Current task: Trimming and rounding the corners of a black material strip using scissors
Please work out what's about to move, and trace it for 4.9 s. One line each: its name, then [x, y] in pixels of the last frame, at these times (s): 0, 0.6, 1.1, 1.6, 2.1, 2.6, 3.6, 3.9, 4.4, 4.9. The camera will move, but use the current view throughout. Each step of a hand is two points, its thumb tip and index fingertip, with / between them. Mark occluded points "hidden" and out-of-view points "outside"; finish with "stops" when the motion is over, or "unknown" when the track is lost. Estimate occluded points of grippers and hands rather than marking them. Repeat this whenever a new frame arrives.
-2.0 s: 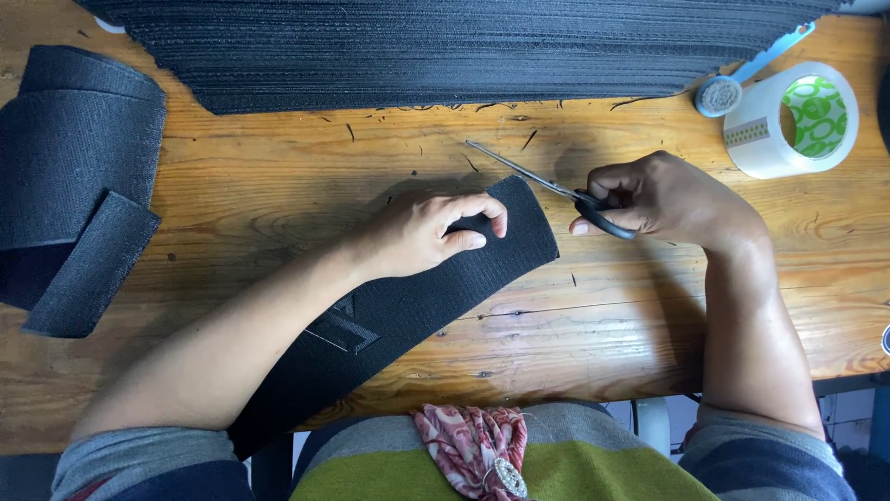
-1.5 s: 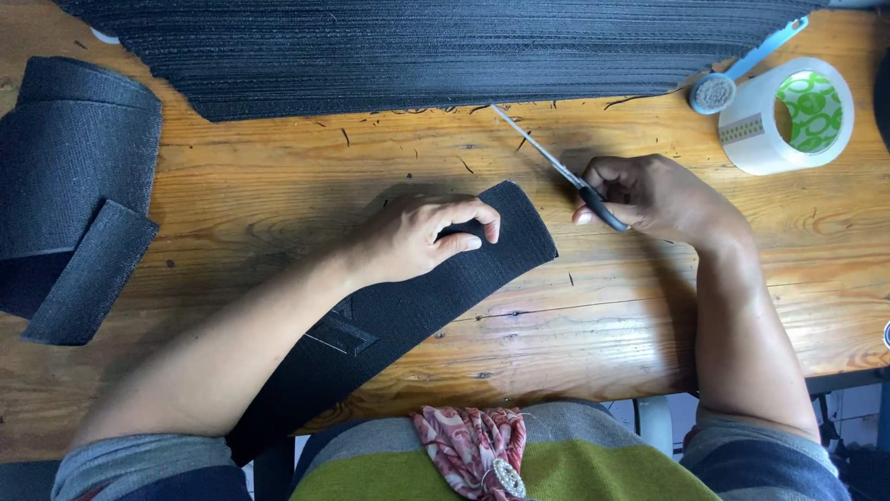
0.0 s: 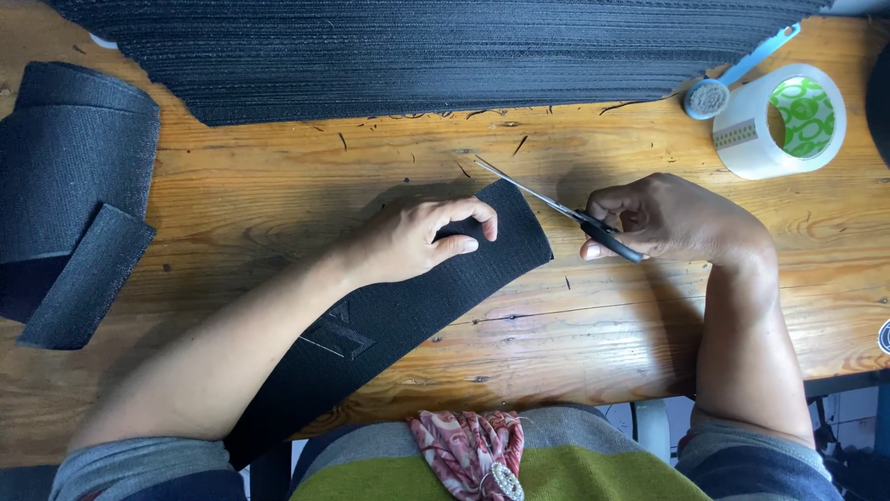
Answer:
black-handled scissors: [566, 210] [570, 206] [568, 208] [570, 204] [558, 199] [565, 176] [530, 191] [531, 172] [505, 202] [482, 199]
flat black fabric strip with logo: [384, 316] [385, 316] [385, 316] [384, 317] [384, 318] [385, 317] [379, 312] [359, 307] [323, 298] [315, 289]
left hand: [473, 244]/[488, 236] [472, 244]/[489, 236] [474, 244]/[489, 235] [472, 243]/[489, 235] [472, 244]/[488, 234] [474, 244]/[489, 235] [472, 238]/[484, 228] [441, 224]/[452, 207] [384, 201]/[388, 182] [366, 189]/[370, 170]
right hand: [586, 254]/[625, 244] [599, 237]/[607, 252] [601, 237]/[607, 251] [591, 248]/[621, 238] [580, 243]/[606, 232] [578, 217]/[611, 213] [533, 238]/[548, 229] [521, 224]/[535, 217] [496, 252]/[515, 228] [474, 250]/[493, 222]

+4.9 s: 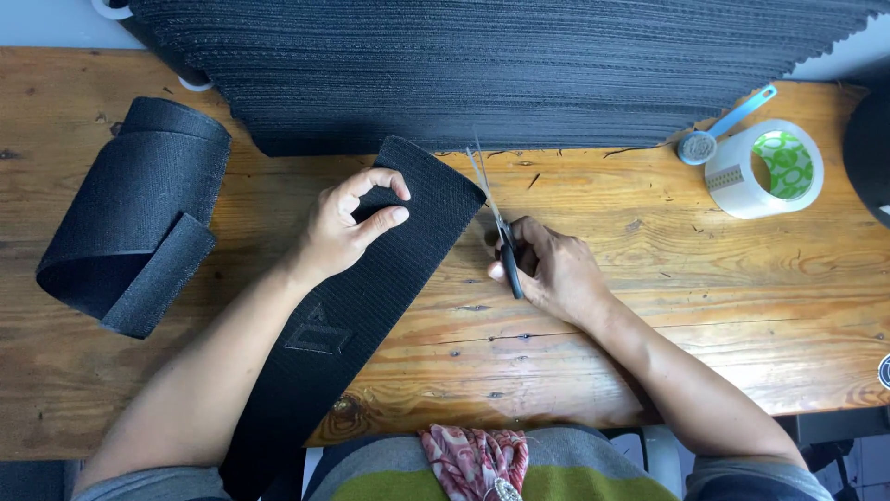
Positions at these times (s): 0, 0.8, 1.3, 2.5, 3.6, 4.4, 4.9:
right hand: [491, 270]/[508, 246] [495, 275]/[516, 248] [496, 273]/[517, 247] [489, 273]/[514, 256] stops

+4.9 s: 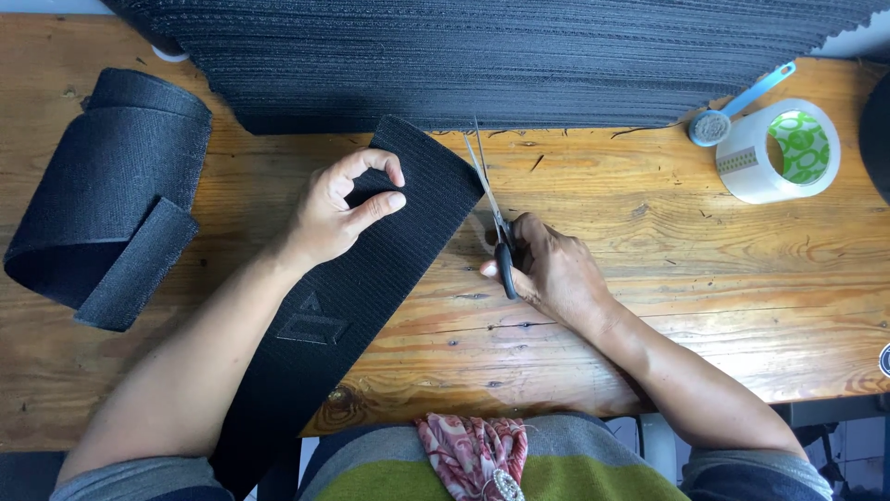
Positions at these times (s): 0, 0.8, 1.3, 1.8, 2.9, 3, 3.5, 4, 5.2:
right hand: [491, 268]/[517, 243] [486, 266]/[518, 245] [489, 263]/[517, 247] [496, 264]/[520, 251] [490, 278]/[512, 256] [489, 278]/[510, 256] [490, 274]/[511, 256] [491, 271]/[509, 254] [486, 271]/[501, 266]

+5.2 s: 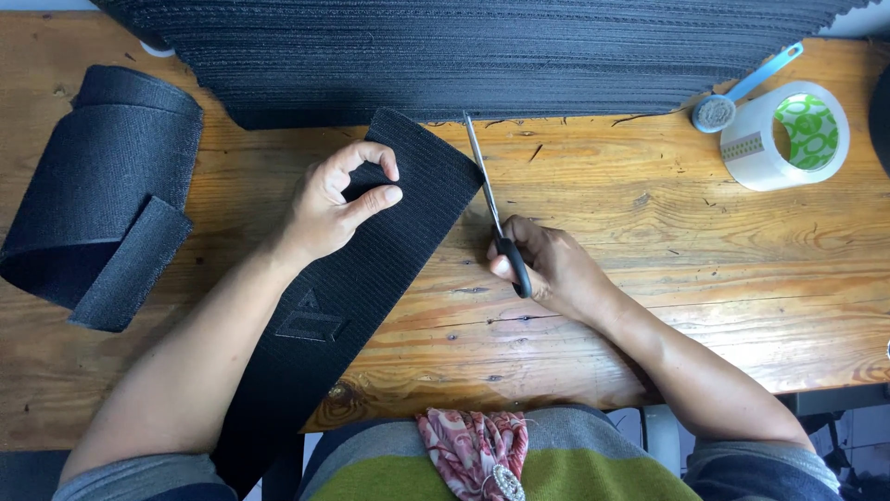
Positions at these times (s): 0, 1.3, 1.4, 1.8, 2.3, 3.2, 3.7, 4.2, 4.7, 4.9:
black-handled scissors: [495, 217] [498, 219] [498, 219] [498, 220] [499, 221] [497, 217] [496, 215] [497, 217] [497, 216] [537, 190]
right hand: [484, 264]/[500, 259] [492, 262]/[513, 252] [493, 263]/[514, 253] [490, 262]/[513, 251] [492, 263]/[513, 251] [486, 261]/[514, 249] [488, 260]/[506, 249] [486, 260]/[508, 252] [492, 260]/[513, 255] [524, 243]/[549, 226]

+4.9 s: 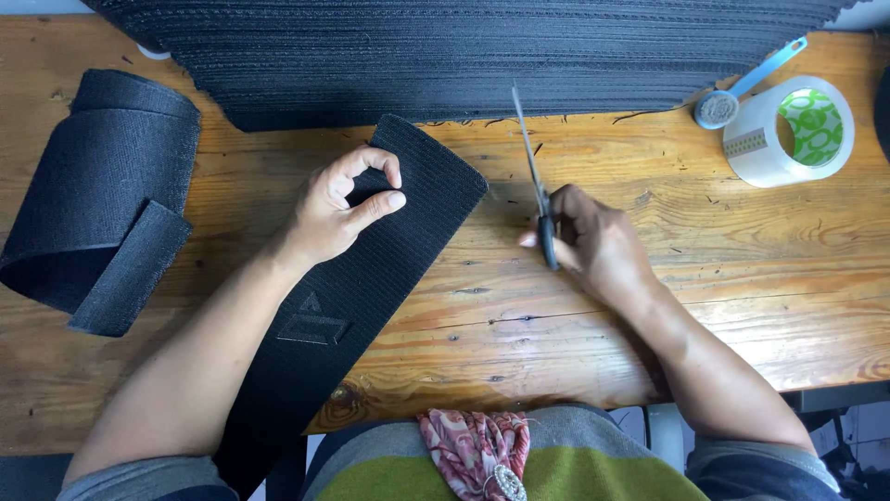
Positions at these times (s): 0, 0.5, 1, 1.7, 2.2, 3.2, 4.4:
black-handled scissors: [538, 189] [595, 168] [599, 162] [590, 160] [567, 164] [527, 224] [522, 222]
right hand: [526, 242]/[551, 225] [627, 196]/[636, 164] [643, 183]/[650, 157] [634, 181]/[655, 153] [600, 195]/[599, 176] [524, 270]/[535, 241] [525, 269]/[533, 246]

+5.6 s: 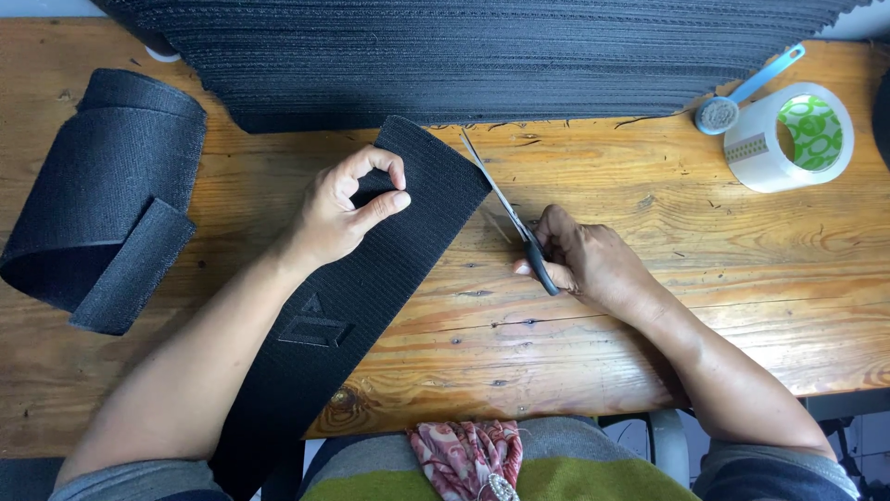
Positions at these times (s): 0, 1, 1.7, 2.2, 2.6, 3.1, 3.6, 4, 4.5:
black-handled scissors: [519, 225] [529, 222] [517, 221] [515, 219] [514, 218] [538, 191] [626, 166] [628, 175] [628, 175]
right hand: [521, 269]/[543, 248] [526, 271]/[541, 243] [520, 266]/[534, 241] [512, 266]/[535, 246] [509, 262]/[533, 253] [553, 235]/[565, 210] [669, 200]/[679, 158] [538, 190]/[537, 168] [541, 190]/[527, 160]

